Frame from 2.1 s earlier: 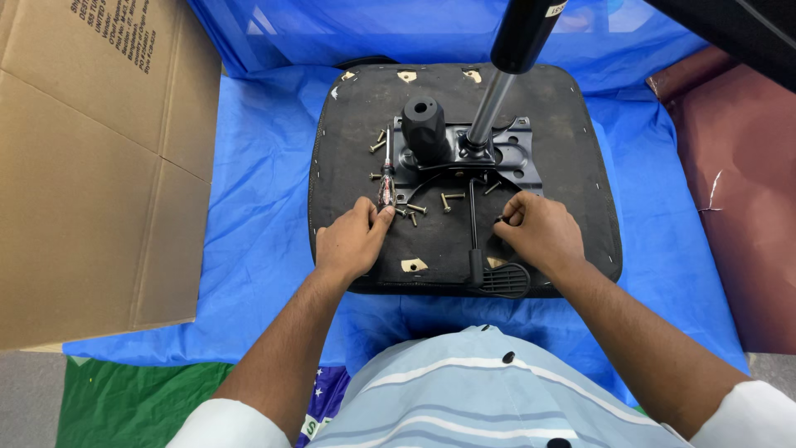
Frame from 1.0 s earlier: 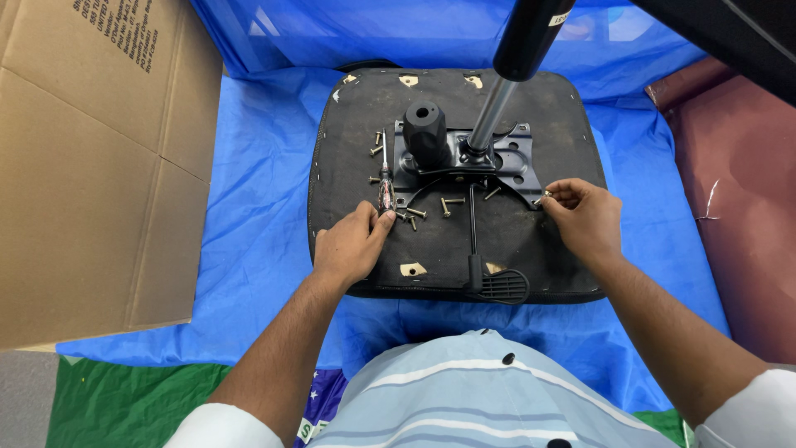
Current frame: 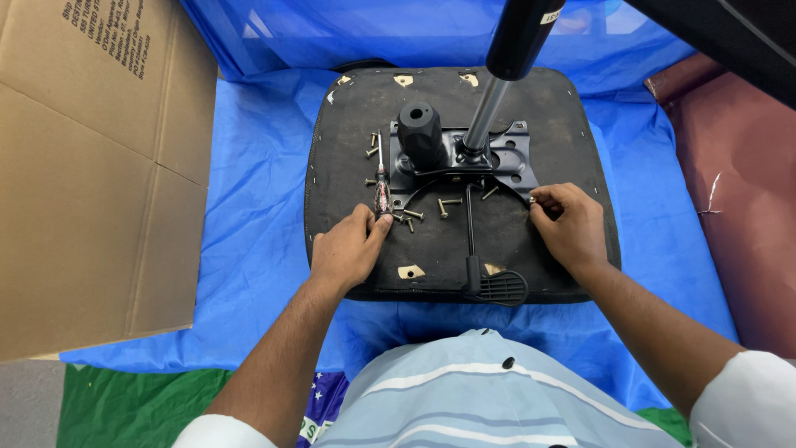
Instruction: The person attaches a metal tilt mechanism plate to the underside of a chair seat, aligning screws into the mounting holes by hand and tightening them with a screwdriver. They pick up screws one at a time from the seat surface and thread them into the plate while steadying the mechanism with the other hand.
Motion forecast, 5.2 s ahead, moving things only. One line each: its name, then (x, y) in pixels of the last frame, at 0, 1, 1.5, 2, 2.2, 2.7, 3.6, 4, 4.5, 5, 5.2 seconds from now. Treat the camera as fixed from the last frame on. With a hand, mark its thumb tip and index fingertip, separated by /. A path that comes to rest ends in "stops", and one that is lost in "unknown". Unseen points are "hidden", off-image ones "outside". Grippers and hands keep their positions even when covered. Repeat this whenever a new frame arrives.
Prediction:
screwdriver with patterned handle: (382, 187) (363, 181) (358, 118) (480, 117) (509, 112) (539, 109) (561, 140) (567, 143) (574, 145) hidden hidden
left hand: (387, 217)/(371, 240) (352, 192)/(332, 191) (342, 115)/(338, 109) (503, 127)/(486, 119) (527, 122)/(511, 117) (553, 119)/(531, 114) (569, 148)/(550, 142) (573, 149)/(555, 145) (577, 152)/(559, 148) (591, 137)/(566, 133) (593, 157)/(573, 139)

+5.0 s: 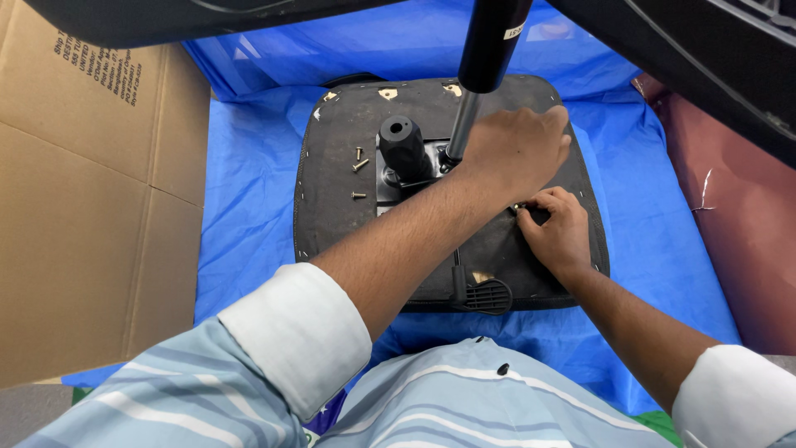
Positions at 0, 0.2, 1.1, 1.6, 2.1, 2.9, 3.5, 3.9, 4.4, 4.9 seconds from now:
left hand: (569, 138)/(545, 135) (572, 158)/(552, 141) (564, 163)/(558, 131) (559, 163)/(555, 126) (554, 169)/(546, 145) (557, 150)/(552, 138) (556, 159)/(546, 142) (551, 156)/(546, 141) (558, 168)/(551, 147) (553, 171)/(545, 148)

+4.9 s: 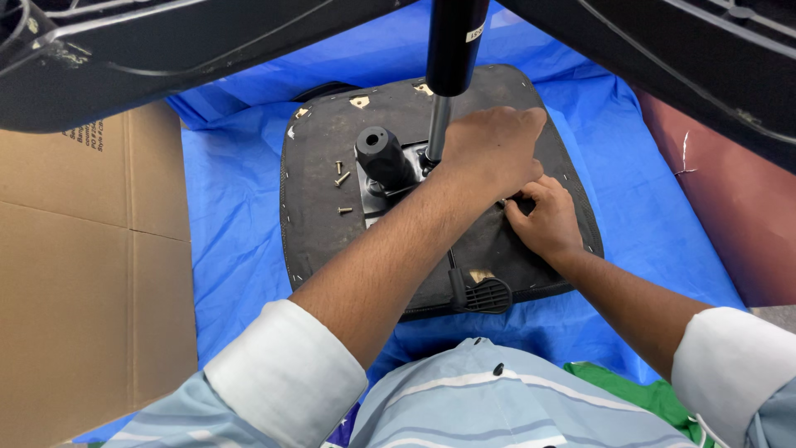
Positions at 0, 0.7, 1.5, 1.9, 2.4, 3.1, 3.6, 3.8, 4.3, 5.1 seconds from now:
left hand: (530, 160)/(518, 138) (524, 150)/(506, 148) (535, 147)/(505, 148) (521, 155)/(512, 135) (522, 158)/(510, 136) (523, 151)/(498, 138) (535, 151)/(499, 151) (526, 156)/(510, 140) (527, 148)/(523, 123) (527, 145)/(503, 142)

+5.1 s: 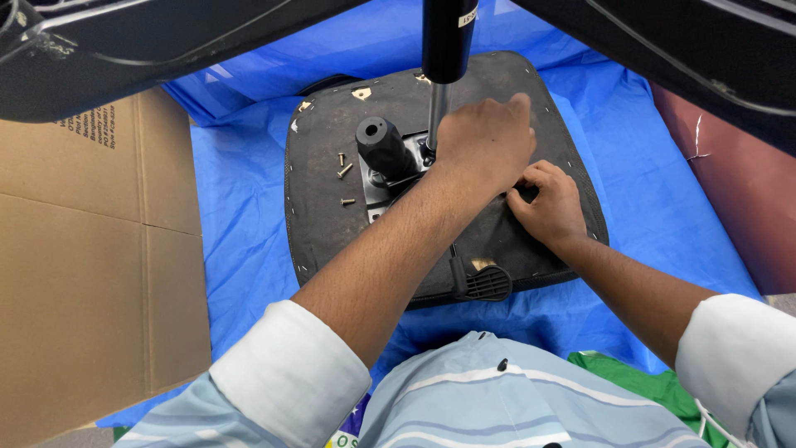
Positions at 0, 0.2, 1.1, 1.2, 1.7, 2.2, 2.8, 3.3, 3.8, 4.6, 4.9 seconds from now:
left hand: (530, 130)/(505, 128) (533, 146)/(517, 124) (534, 140)/(517, 122) (538, 132)/(507, 130) (531, 131)/(512, 127) (526, 129)/(513, 123) (527, 145)/(517, 114) (528, 141)/(512, 115) (547, 134)/(518, 120) (537, 131)/(515, 132) (542, 150)/(526, 126)

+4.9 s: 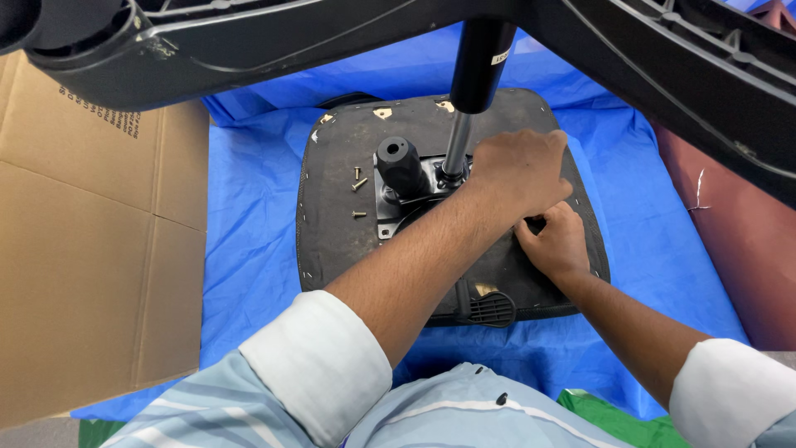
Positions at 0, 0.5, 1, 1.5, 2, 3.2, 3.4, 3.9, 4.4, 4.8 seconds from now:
left hand: (554, 184)/(541, 159) (542, 170)/(530, 158) (557, 167)/(526, 157) (559, 166)/(535, 153) (545, 170)/(540, 154) (544, 180)/(540, 149) (547, 171)/(530, 157) (547, 167)/(521, 154) (552, 168)/(534, 159) (555, 167)/(532, 160)

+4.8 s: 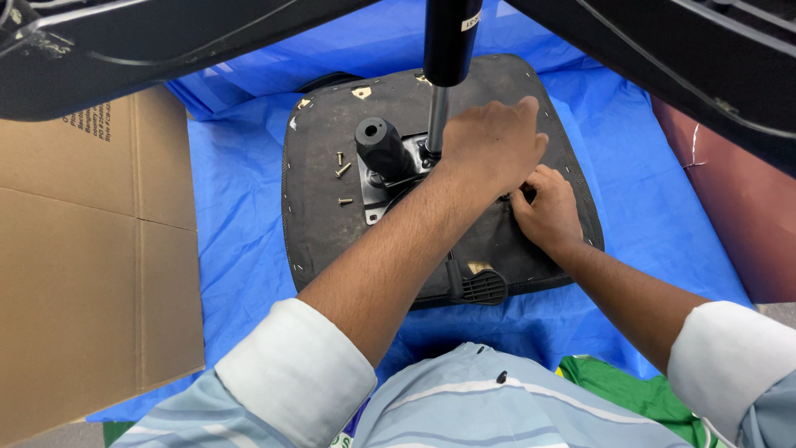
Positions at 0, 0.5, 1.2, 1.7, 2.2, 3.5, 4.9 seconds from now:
screwdriver with patterned handle: hidden hidden hidden hidden (474, 136) (372, 246) (364, 243)
brass-colored screw: hidden hidden hidden hidden hidden (457, 191) (466, 205)
left hand: (537, 139)/(513, 133) (524, 148)/(511, 132) (539, 137)/(511, 137) (524, 149)/(519, 128) (485, 134)/(472, 135) (365, 279)/(350, 261) (349, 267)/(326, 242)
right hand: (514, 190)/(511, 182) (512, 190)/(512, 184) (512, 191)/(511, 184) (510, 190)/(514, 186) (514, 189)/(511, 187) (470, 210)/(460, 196) (454, 211)/(451, 211)

